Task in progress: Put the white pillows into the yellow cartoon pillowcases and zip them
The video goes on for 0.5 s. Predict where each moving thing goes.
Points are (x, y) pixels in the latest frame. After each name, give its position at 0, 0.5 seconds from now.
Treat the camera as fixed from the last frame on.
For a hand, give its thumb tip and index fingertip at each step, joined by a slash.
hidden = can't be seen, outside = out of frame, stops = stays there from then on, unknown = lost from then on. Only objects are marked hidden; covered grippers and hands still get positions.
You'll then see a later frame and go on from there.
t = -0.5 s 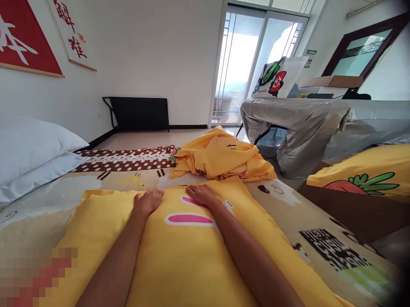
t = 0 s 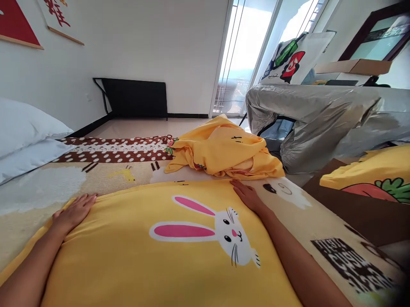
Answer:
yellow rabbit-print pillow: (163, 247) (173, 291)
left hand: (90, 199)/(92, 196) (109, 224)/(118, 195)
right hand: (236, 187)/(231, 181) (240, 200)/(233, 189)

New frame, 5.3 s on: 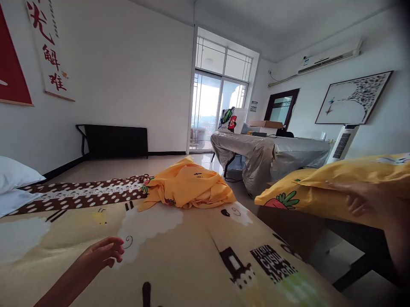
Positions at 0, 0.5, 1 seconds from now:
left hand: (117, 244)/(120, 245) (94, 246)/(103, 245) (82, 246)/(91, 246)

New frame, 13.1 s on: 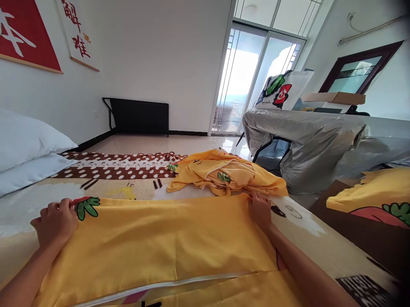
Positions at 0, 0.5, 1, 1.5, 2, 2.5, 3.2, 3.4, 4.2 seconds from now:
yellow carrot-print pillowcase: (170, 273) (169, 276) (170, 279) (172, 271) (174, 293) (165, 303) outside outside (178, 303)
left hand: (70, 203)/(68, 205) (167, 233)/(171, 219) (82, 232)/(94, 218) (147, 225)/(150, 212) (143, 242)/(150, 220) (32, 294)/(55, 263) unknown
right hand: (251, 198)/(250, 196) (170, 229)/(167, 216) (243, 218)/(238, 207) (193, 223)/(191, 212) (194, 237)/(190, 223) (264, 257)/(256, 240) outside outside outside

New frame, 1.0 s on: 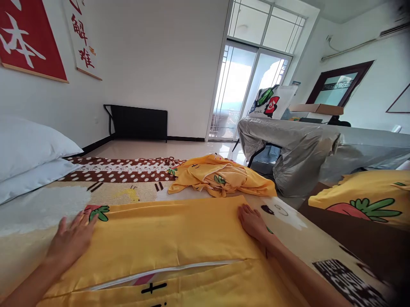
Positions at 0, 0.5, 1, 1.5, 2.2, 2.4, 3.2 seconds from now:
yellow carrot-print pillowcase: (173, 269) (175, 261) (177, 278) (170, 286) (168, 305) outside (181, 283)
left hand: (94, 227)/(103, 216) (152, 222)/(154, 210) (150, 234)/(155, 217) (54, 279)/(70, 255) unknown
right hand: (237, 215)/(233, 206) (193, 219)/(191, 211) (194, 230)/(190, 219) (254, 246)/(248, 234) outside/(278, 286) outside/(195, 306) outside/(166, 296)

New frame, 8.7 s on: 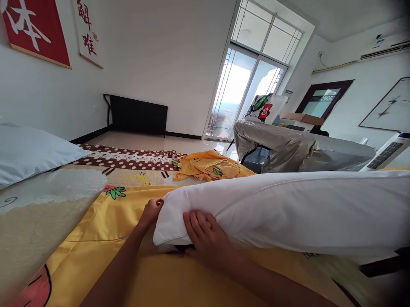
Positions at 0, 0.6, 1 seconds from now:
yellow carrot-print pillowcase: (154, 264) (160, 263) (163, 265)
white pillow: (282, 211) (253, 194) (267, 200)
left hand: (168, 203)/(168, 205) (171, 236)/(166, 230) (179, 211)/(171, 216)
right hand: (183, 247)/(183, 216) (186, 223)/(185, 193) (187, 242)/(190, 203)

